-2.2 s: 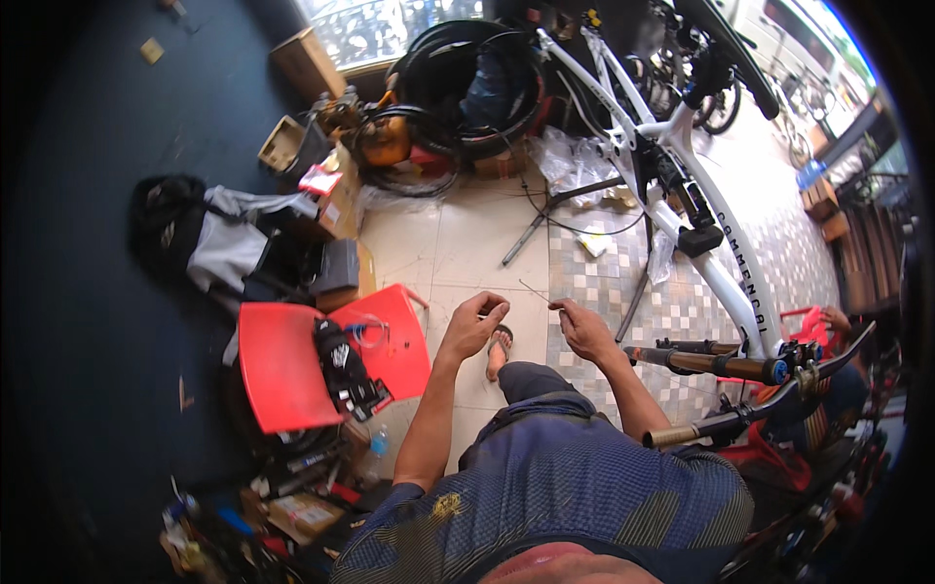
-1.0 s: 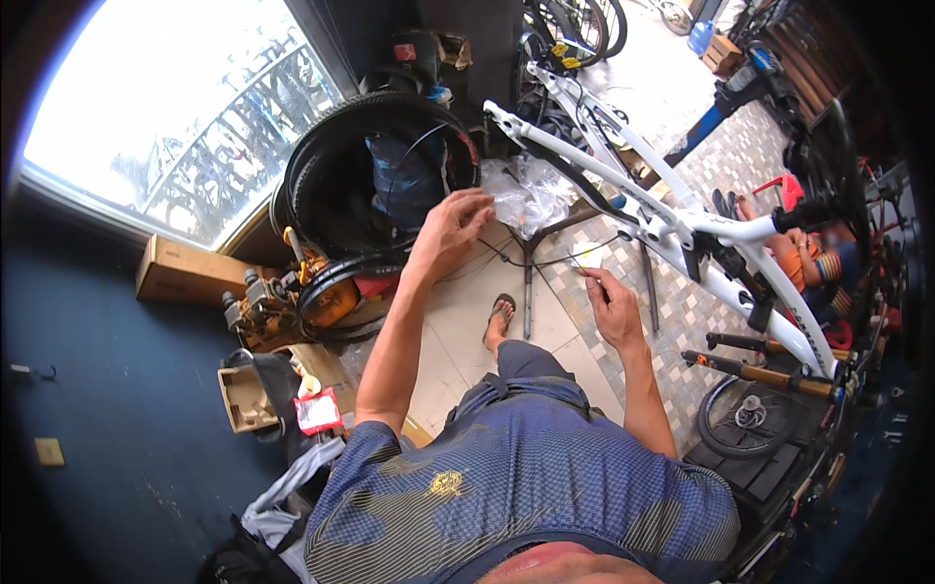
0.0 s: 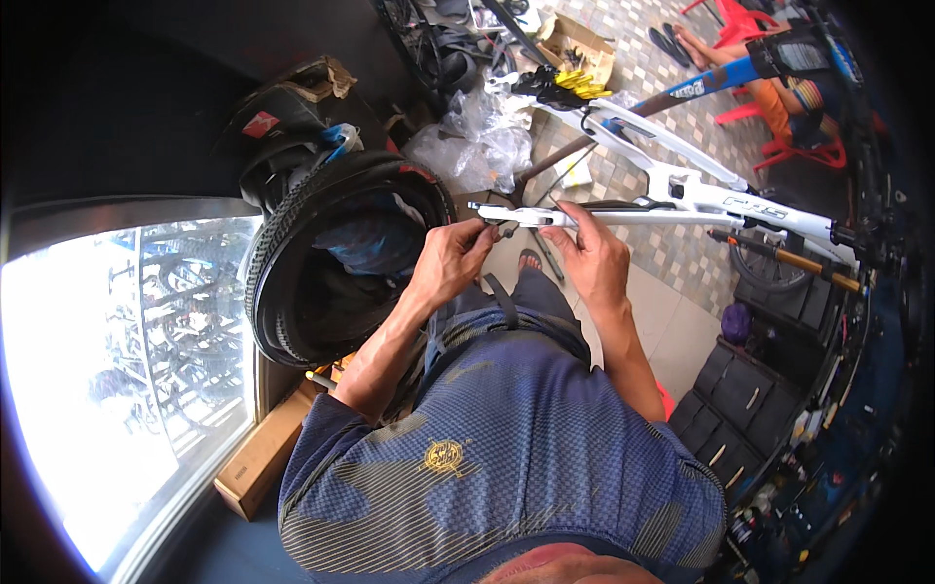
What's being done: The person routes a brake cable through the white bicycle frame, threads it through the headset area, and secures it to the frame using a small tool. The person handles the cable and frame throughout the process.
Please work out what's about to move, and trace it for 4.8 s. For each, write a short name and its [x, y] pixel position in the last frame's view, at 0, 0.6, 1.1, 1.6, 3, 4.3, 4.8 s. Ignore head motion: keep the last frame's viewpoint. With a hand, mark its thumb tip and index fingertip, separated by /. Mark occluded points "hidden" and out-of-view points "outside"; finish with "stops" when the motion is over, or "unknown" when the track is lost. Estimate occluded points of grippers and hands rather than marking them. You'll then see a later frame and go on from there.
long black cable housing: [491, 226] [443, 269] [434, 278] [486, 246] [359, 338] [529, 212] [496, 212]
left hand: [489, 236]/[490, 240] [399, 300]/[401, 299] [348, 348]/[347, 344] [472, 241]/[467, 258] [492, 282]/[478, 268] [516, 229]/[522, 233] [501, 224]/[505, 222]
right hand: [543, 230]/[564, 208] [546, 233]/[567, 211] [543, 233]/[561, 211] [539, 232]/[556, 211] [497, 263]/[503, 261] [558, 204]/[571, 204] [527, 194]/[548, 195]

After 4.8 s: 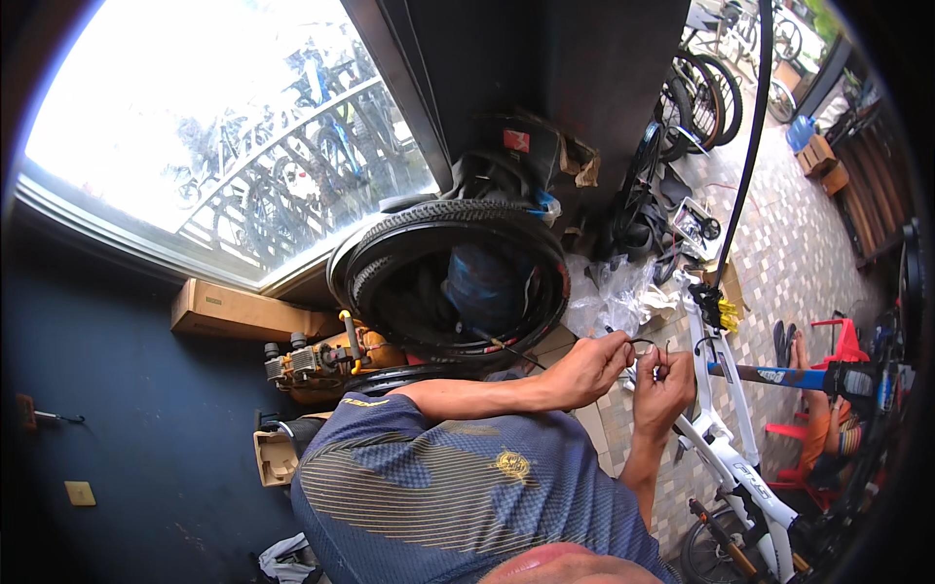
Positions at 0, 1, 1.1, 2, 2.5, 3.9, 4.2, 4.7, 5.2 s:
long black cable housing: [640, 340] [655, 358] [659, 363] [666, 346] [662, 348] [660, 373] [665, 378] [655, 382] [596, 374]
thin metal pick tool: [657, 371] [664, 371] [666, 372] [689, 380] [701, 384] [658, 391] [661, 394] [654, 400] [706, 429]
left hand: [628, 351]/[627, 353] [647, 357]/[637, 385] [652, 355]/[642, 389] [658, 365]/[654, 352] [645, 353]/[625, 360] [653, 382]/[633, 396] [657, 389]/[631, 403] [644, 378]/[619, 394] [588, 381]/[567, 393]
right hand: [651, 350]/[661, 361] [654, 363]/[674, 349] [658, 365]/[679, 360] [668, 346]/[668, 368] [692, 377]/[720, 358] [673, 379]/[675, 399] [672, 382]/[674, 402] [668, 396]/[674, 412] [696, 426]/[710, 423]

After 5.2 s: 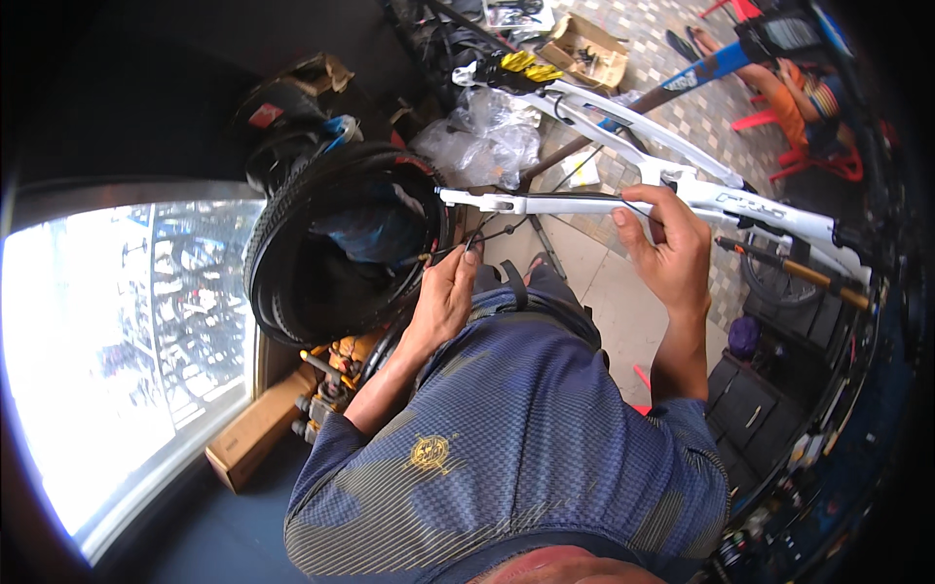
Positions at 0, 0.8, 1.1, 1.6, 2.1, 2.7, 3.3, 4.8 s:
long black cable housing: [475, 237] [465, 234] [464, 234] [464, 245] stops
thin metal pick tool: [631, 206] [592, 143] [563, 150] [519, 170] [481, 197] [501, 199] [500, 207] [494, 181]
left hand: [469, 253]/[467, 276] [461, 239]/[472, 271] [459, 243]/[465, 274] [460, 252]/[467, 283] [464, 253]/[469, 281] [457, 251]/[460, 251] [459, 250]/[460, 249] [466, 252]/[466, 247]
right hand: [613, 213]/[631, 196] [573, 161]/[589, 140] [552, 169]/[565, 153] [525, 179]/[519, 168] [503, 196]/[484, 205] [511, 206]/[492, 218] [512, 210]/[490, 224] [509, 194]/[488, 200]

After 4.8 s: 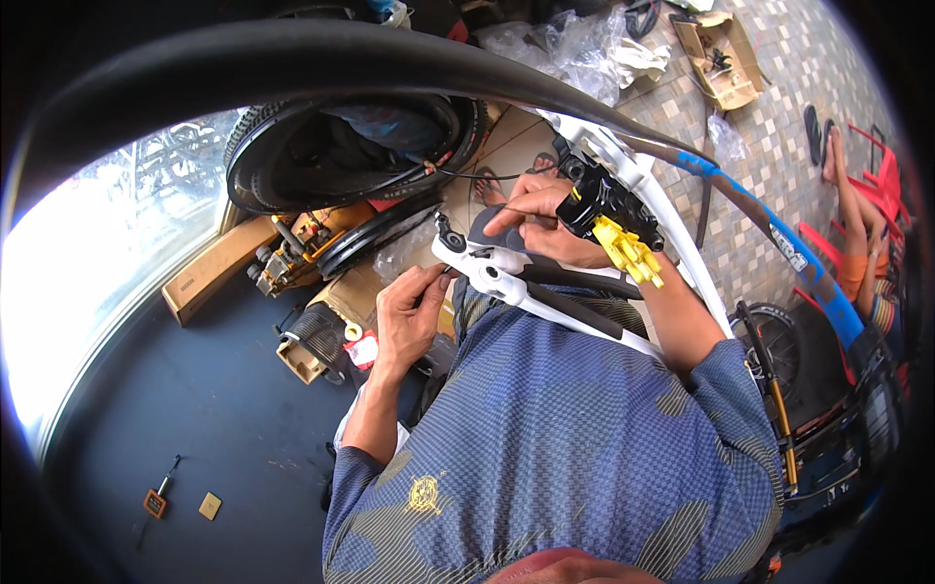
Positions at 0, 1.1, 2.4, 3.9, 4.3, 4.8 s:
long black cable housing: [446, 270] [449, 273] [471, 266] [437, 278] [440, 254] [365, 272]
thin metal pick tool: [519, 212] [475, 266] [483, 223] [503, 182] [469, 228] [494, 386]
left hand: [445, 278]/[450, 267] [448, 275]/[448, 266] [473, 302]/[459, 268] [421, 290]/[425, 279] [438, 258]/[445, 250] [349, 279]/[357, 259]
right hand: [525, 235]/[497, 234] [514, 255]/[490, 251] [470, 258]/[475, 221] [488, 219]/[486, 192] [467, 244]/[477, 226] [474, 385]/[480, 369]

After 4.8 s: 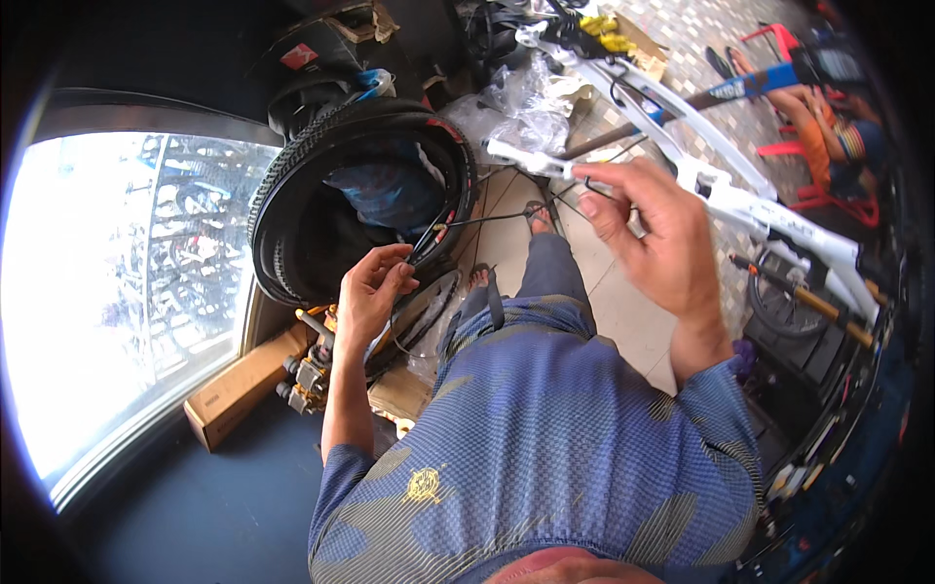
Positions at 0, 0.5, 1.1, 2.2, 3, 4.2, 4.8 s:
long black cable housing: [421, 254] [481, 285] [650, 378] [439, 182] [587, 214] [546, 174] [549, 169]
thin metal pick tool: [598, 191] [464, 340] [641, 404] [543, 124] [541, 109] [483, 99] [523, 92]
left hand: [405, 264]/[409, 244] [455, 326]/[482, 315] [580, 231]/[584, 218] [370, 125]/[367, 138] [387, 163]/[372, 131] [380, 215]/[388, 202] [390, 177]/[398, 164]
right hand: [581, 207]/[577, 179] [456, 357]/[456, 343] [647, 359]/[640, 351] [539, 145]/[545, 102] [542, 106]/[526, 93] [465, 111]/[468, 97] [500, 100]/[489, 83]

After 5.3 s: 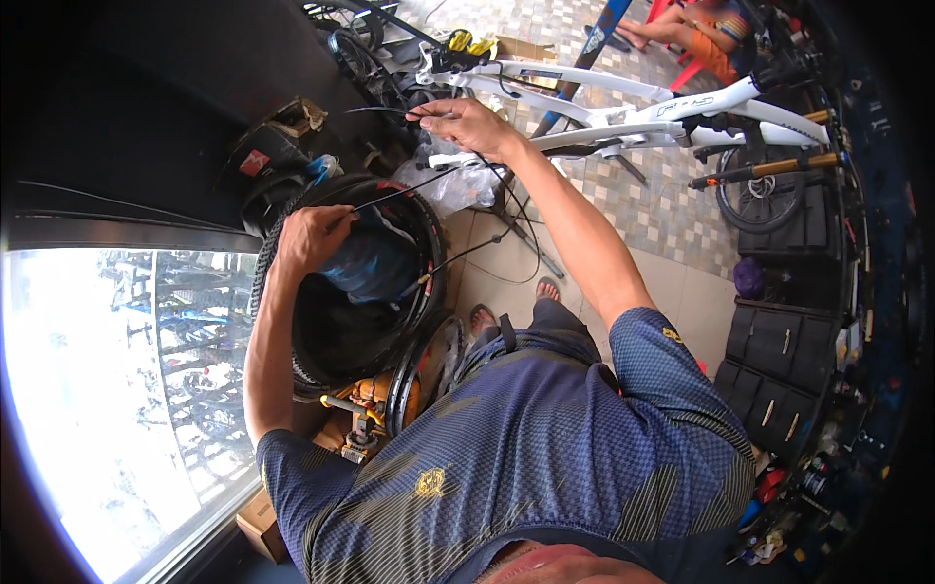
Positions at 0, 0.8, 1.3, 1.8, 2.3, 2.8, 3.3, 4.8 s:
long black cable housing: [475, 159] [476, 169] [460, 175] [470, 175] [469, 171] [466, 174] [460, 182] [448, 201]
thin metal pick tool: [440, 117] [445, 119] [447, 120] [441, 124] [440, 123] [438, 132] [441, 133] [442, 138]
left hand: [347, 220]/[351, 210] [449, 185]/[451, 186] [398, 218]/[400, 221] [445, 188]/[453, 201] [404, 198]/[404, 203] [437, 195]/[439, 201] [399, 222]/[398, 229] [419, 243]/[413, 243]
right hand: [422, 124]/[412, 118] [426, 126]/[416, 122] [425, 124]/[416, 120] [424, 127]/[418, 125] [425, 127]/[418, 126] [422, 134]/[418, 130] [423, 138]/[419, 138] [429, 147]/[427, 146]

